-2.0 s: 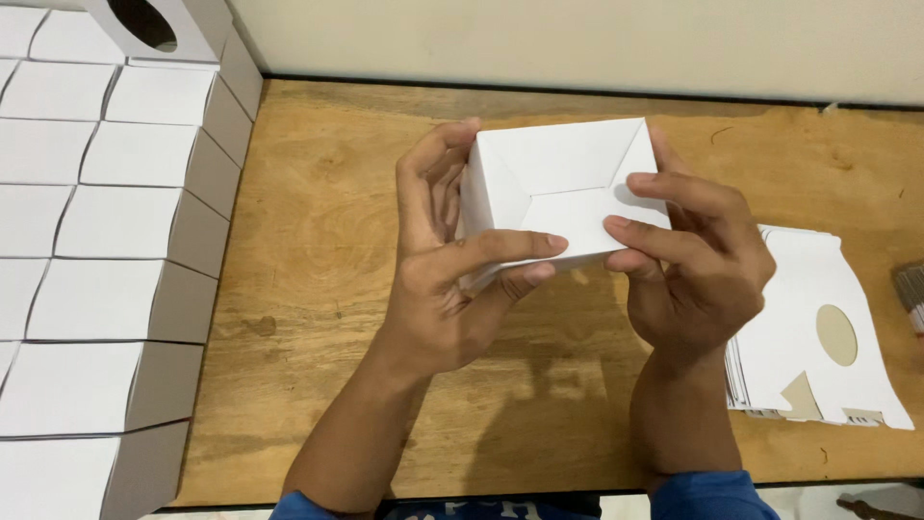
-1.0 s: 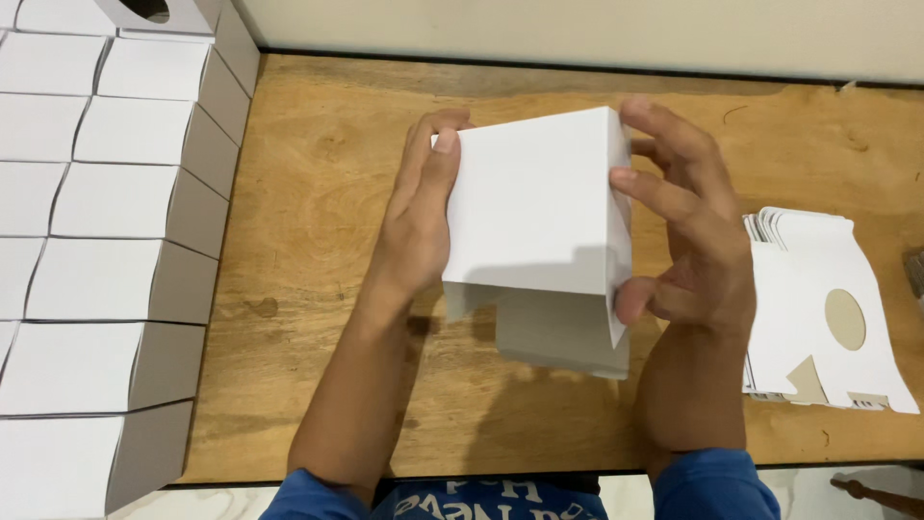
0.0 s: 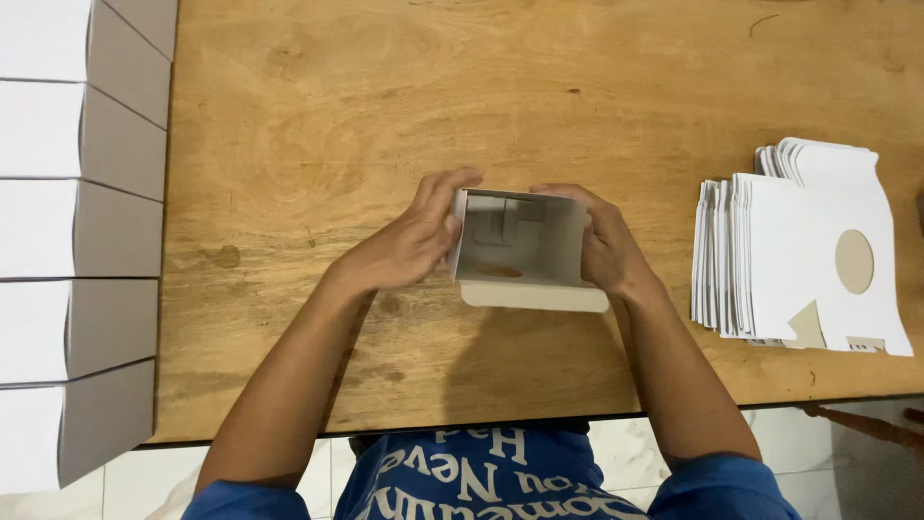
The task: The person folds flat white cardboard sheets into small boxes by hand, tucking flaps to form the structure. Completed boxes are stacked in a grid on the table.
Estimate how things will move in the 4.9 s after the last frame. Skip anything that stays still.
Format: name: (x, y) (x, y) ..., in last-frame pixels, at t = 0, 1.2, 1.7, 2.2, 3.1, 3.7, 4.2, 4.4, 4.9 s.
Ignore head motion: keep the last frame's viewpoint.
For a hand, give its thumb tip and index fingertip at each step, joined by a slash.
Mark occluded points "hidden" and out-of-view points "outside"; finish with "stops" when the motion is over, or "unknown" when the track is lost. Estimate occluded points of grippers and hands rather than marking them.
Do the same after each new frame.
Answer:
white cardboard box with a round hole: (523, 246) (561, 226) (553, 221) (583, 176) (490, 187) (509, 177) (512, 172) (514, 164) (542, 170)
left hand: (460, 214)/(482, 175) (538, 288)/(523, 230) (541, 306)/(533, 217) (498, 257)/(510, 184) (458, 223)/(437, 207) (533, 245)/(526, 225) (487, 209)/(454, 134) (497, 211)/(488, 173) (524, 262)/(500, 185)
right hand: (571, 205)/(534, 194) (635, 177)/(623, 176) (639, 187)/(607, 193) (571, 245)/(630, 233) (521, 240)/(524, 220) (521, 235)/(520, 221) (521, 228)/(514, 220) (534, 222)/(528, 226) (553, 242)/(558, 184)

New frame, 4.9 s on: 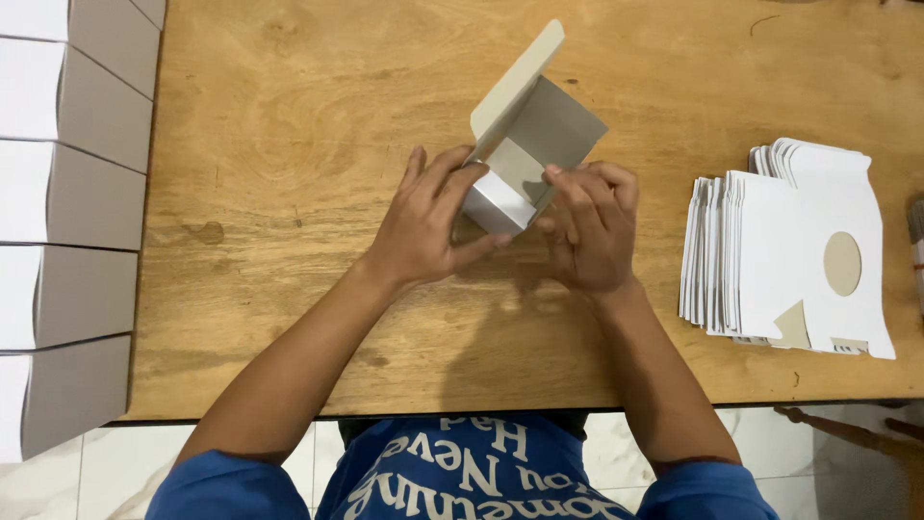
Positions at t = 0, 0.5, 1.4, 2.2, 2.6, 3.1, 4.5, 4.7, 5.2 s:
white cardboard box with a round hole: (531, 152) (528, 164) (526, 190) (527, 152) (507, 150) (497, 158) (499, 198) (493, 205) (498, 196)
left hand: (511, 246)/(489, 167) (498, 260)/(505, 181) (455, 258)/(503, 178) (500, 215)/(489, 219) (512, 234)/(491, 231) (515, 219)/(475, 231) (521, 279)/(468, 178) (517, 279)/(442, 190) (491, 231)/(466, 206)
right hand: (539, 225)/(547, 166) (546, 228)/(561, 180) (576, 222)/(559, 181) (529, 208)/(530, 207) (536, 196)/(517, 197) (530, 211)/(510, 210) (543, 225)/(515, 222) (551, 233)/(506, 231) (508, 248)/(514, 225)

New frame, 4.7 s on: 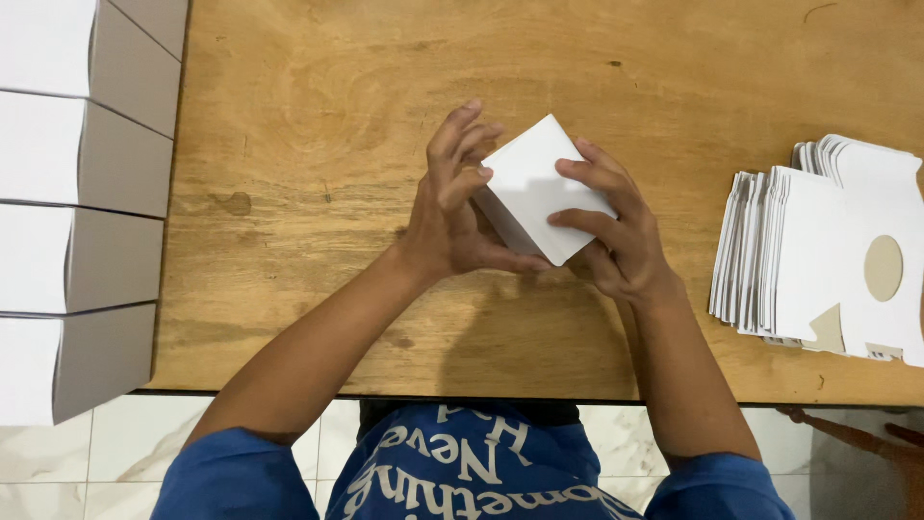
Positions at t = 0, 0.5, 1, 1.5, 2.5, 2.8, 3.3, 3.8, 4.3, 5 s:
white cardboard box with a round hole: (540, 191) (549, 184) (555, 189) (558, 179) (548, 180) (548, 185) (547, 189) (549, 185) (566, 171) (556, 171)
left hand: (558, 269)/(493, 172) (532, 218)/(510, 190) (536, 224)/(544, 171) (532, 217)/(521, 198) (528, 235)/(518, 147) (533, 237)/(519, 144) (533, 245)/(517, 142) (542, 233)/(555, 203) (552, 287)/(567, 243) (518, 186)/(529, 172)
right hand: (596, 223)/(551, 219) (554, 236)/(558, 212) (545, 238)/(545, 203) (552, 226)/(540, 213) (555, 228)/(566, 201) (546, 235)/(566, 203) (559, 221)/(558, 220) (545, 228)/(547, 219) (620, 175)/(596, 166) (576, 216)/(570, 168)

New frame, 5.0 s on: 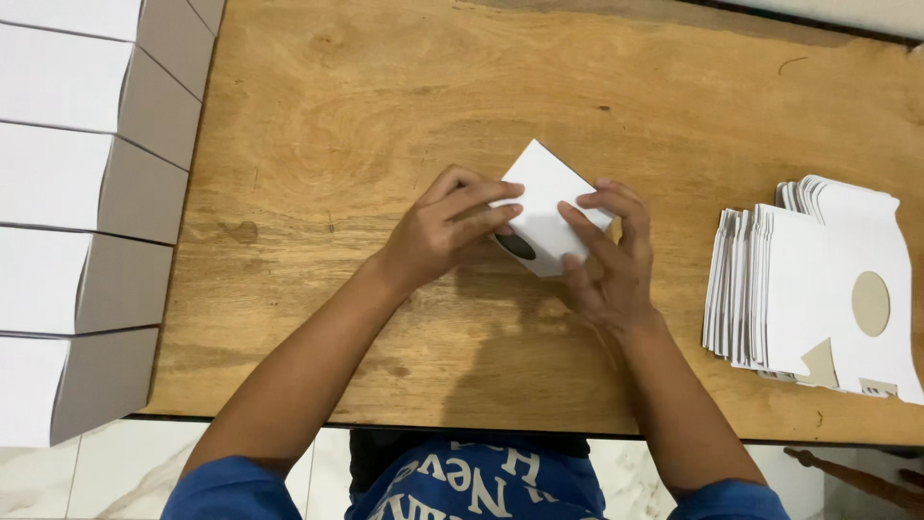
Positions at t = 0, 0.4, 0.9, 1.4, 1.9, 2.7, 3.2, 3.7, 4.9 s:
white cardboard box with a round hole: (546, 208) (549, 210) (533, 191) (290, 67) outside outside outside outside hidden
flat white cardboard box blank with a round hole: (843, 292) (843, 292) (843, 292) (843, 292) (843, 292) (843, 292) (843, 292) (843, 292) outside
left hand: (512, 222)/(522, 208) (523, 230)/(519, 235) (499, 208)/(504, 202) (270, 97)/(258, 79) outside outside outside (677, 218)/(672, 208) (793, 329)/(801, 288)
right hand: (567, 250)/(561, 205) (540, 251)/(538, 233) (555, 237)/(557, 200) (390, 144)/(384, 93) outside outside outside (660, 224)/(669, 187) (847, 348)/(833, 332)

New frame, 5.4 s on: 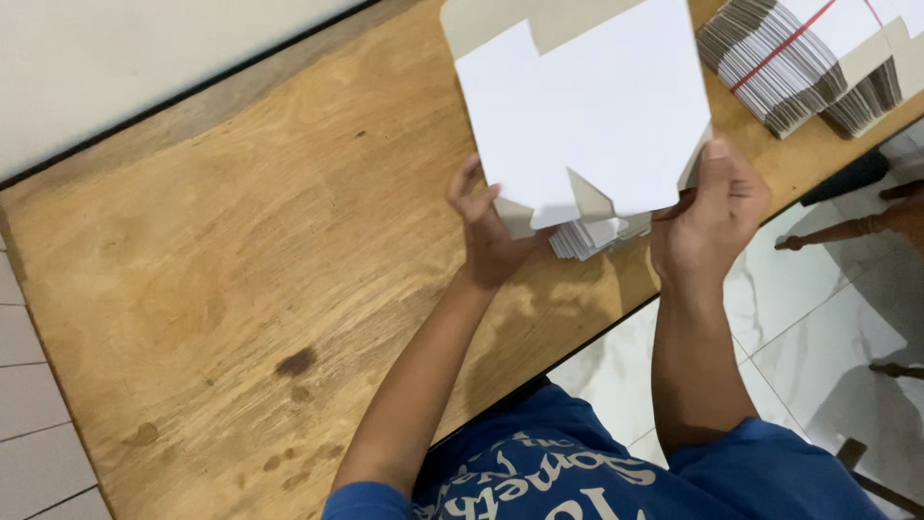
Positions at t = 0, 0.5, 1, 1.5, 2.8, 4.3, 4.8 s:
flat white cardboard box blank with a round hole: (585, 123) (407, 224) (385, 270) (379, 274) (399, 272) (388, 285) (372, 290)
left hand: (560, 220)/(496, 189) (371, 217)/(343, 186) (373, 279)/(334, 247) (358, 283)/(311, 257) (378, 277)/(331, 260) (349, 302)/(303, 248) (346, 301)/(298, 248)
right hand: (722, 142)/(691, 191) (431, 226)/(491, 86) (376, 278)/(384, 186) (390, 279)/(380, 175) (406, 271)/(353, 247) (422, 308)/(428, 315) (385, 364)/(392, 322)

